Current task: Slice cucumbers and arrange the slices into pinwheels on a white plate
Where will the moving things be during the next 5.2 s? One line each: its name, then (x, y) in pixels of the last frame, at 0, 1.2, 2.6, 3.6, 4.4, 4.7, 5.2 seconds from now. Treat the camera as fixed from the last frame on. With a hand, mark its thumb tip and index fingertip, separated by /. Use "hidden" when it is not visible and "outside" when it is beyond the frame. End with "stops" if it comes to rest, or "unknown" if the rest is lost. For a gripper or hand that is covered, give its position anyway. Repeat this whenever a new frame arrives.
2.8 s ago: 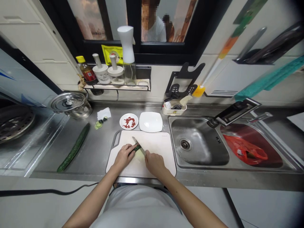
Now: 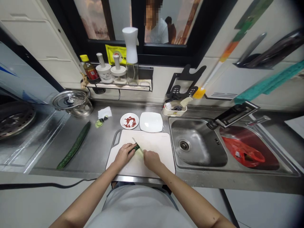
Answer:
kitchen knife with black handle: (141, 149) (140, 148) (140, 147) (148, 157) (156, 153) (156, 154) (159, 153)
thin cucumber slice: hidden hidden hidden hidden (141, 147) (142, 148) (127, 137)
left hand: (134, 150)/(137, 144) (134, 149)/(137, 144) (134, 149)/(137, 144) (134, 150)/(137, 144) (141, 146)/(141, 141) (142, 147)/(143, 144) (125, 136)/(126, 135)
right hand: (146, 155)/(144, 154) (144, 153)/(143, 153) (144, 152)/(142, 151) (154, 161)/(152, 160) (160, 158)/(156, 148) (160, 159)/(156, 150) (165, 159)/(162, 150)

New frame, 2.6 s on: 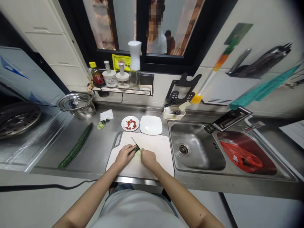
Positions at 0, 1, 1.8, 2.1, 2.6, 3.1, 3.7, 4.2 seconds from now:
kitchen knife with black handle: (140, 149) (148, 158) (155, 155) (156, 156) (158, 154) (159, 154) (158, 154) (153, 148)
thin cucumber slice: hidden hidden (141, 147) (143, 148) (128, 138) (126, 134) stops
left hand: (134, 151)/(137, 146) (134, 151)/(137, 145) (141, 146)/(142, 142) (142, 148)/(143, 145) (126, 137)/(126, 136) (124, 133)/(124, 133) (123, 132)/(124, 133) (123, 138)/(124, 137)
right hand: (144, 153)/(142, 153) (153, 162)/(151, 162) (160, 159)/(155, 150) (159, 160)/(155, 151) (164, 160)/(161, 152) (164, 160)/(162, 152) (163, 159)/(161, 152) (158, 153)/(155, 154)

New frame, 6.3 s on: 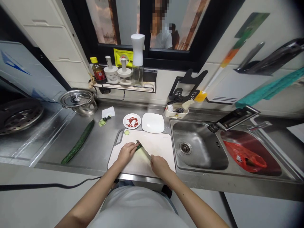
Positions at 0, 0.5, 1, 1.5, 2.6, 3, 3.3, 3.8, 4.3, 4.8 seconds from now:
kitchen knife with black handle: (148, 155) (145, 152) (145, 152) (145, 153) (145, 152) (144, 151) (145, 152) (146, 154) (143, 150) (145, 152)
right hand: (154, 160)/(151, 160) (152, 158)/(149, 157) (152, 158)/(149, 158) (151, 158)/(149, 158) (151, 159)/(148, 158) (150, 157)/(147, 157) (151, 160)/(149, 159) (152, 161)/(150, 160) (150, 155)/(147, 155) (152, 159)/(150, 158)

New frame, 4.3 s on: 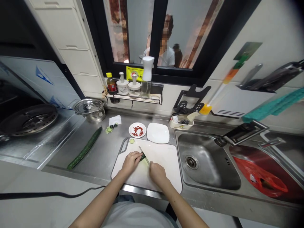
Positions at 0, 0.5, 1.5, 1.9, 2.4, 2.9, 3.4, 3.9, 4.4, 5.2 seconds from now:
kitchen knife with black handle: (147, 160) (149, 163) (146, 156) (150, 164) (154, 168) (159, 164) (159, 166) (162, 166) stops
thin cucumber slice: hidden hidden hidden hidden hidden (145, 156) (144, 157) (134, 143) stops
left hand: (141, 157)/(144, 155) (141, 156)/(144, 155) (141, 156)/(144, 155) (141, 156)/(143, 154) (140, 155)/(142, 151) (141, 152)/(142, 149) (143, 154)/(143, 154) (133, 144)/(132, 142) (132, 142)/(132, 140) (133, 144)/(133, 142)
right hand: (154, 167)/(151, 166) (157, 171)/(154, 170) (151, 162)/(149, 161) (156, 170)/(153, 169) (162, 174)/(160, 175) (165, 170)/(161, 160) (165, 170)/(162, 162) (170, 173)/(166, 164) stops

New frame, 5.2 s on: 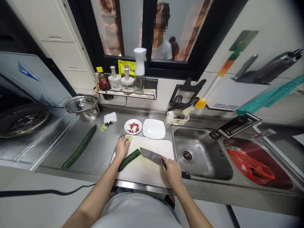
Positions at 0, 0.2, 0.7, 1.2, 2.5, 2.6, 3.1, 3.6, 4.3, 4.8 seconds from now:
kitchen knife with black handle: (159, 160) (158, 158) (146, 155) (145, 155) (147, 160) stops
left hand: (129, 141)/(129, 138) (131, 145)/(131, 142) (137, 153)/(139, 151) stops
right hand: (166, 165)/(162, 158) (163, 162)/(161, 161) (151, 160)/(152, 163) (150, 161)/(150, 162) (153, 166)/(151, 166) stops

